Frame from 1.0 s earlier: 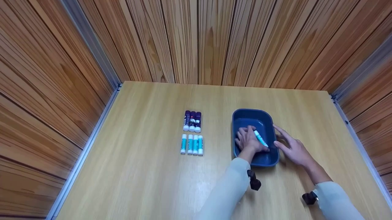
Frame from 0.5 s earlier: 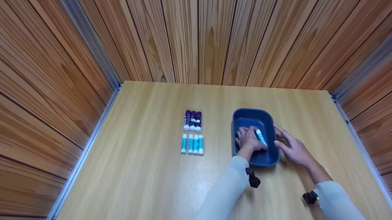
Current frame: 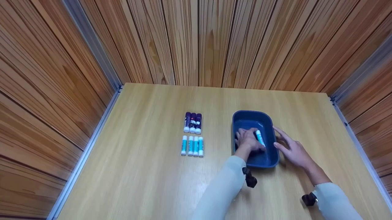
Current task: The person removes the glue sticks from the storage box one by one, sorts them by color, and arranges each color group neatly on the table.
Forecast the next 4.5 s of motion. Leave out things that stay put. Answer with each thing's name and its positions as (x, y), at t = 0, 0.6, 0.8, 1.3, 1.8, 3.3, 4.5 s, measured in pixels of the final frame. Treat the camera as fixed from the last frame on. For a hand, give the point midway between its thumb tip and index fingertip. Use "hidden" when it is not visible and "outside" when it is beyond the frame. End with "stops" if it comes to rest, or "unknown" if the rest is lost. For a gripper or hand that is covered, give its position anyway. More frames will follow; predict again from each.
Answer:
teal and white glue stick: (260, 138) (259, 132) (260, 131) (260, 128) (251, 127) (191, 128) (182, 143)
left hand: (265, 139) (263, 133) (264, 130) (264, 127) (255, 127) (195, 127) (187, 142)

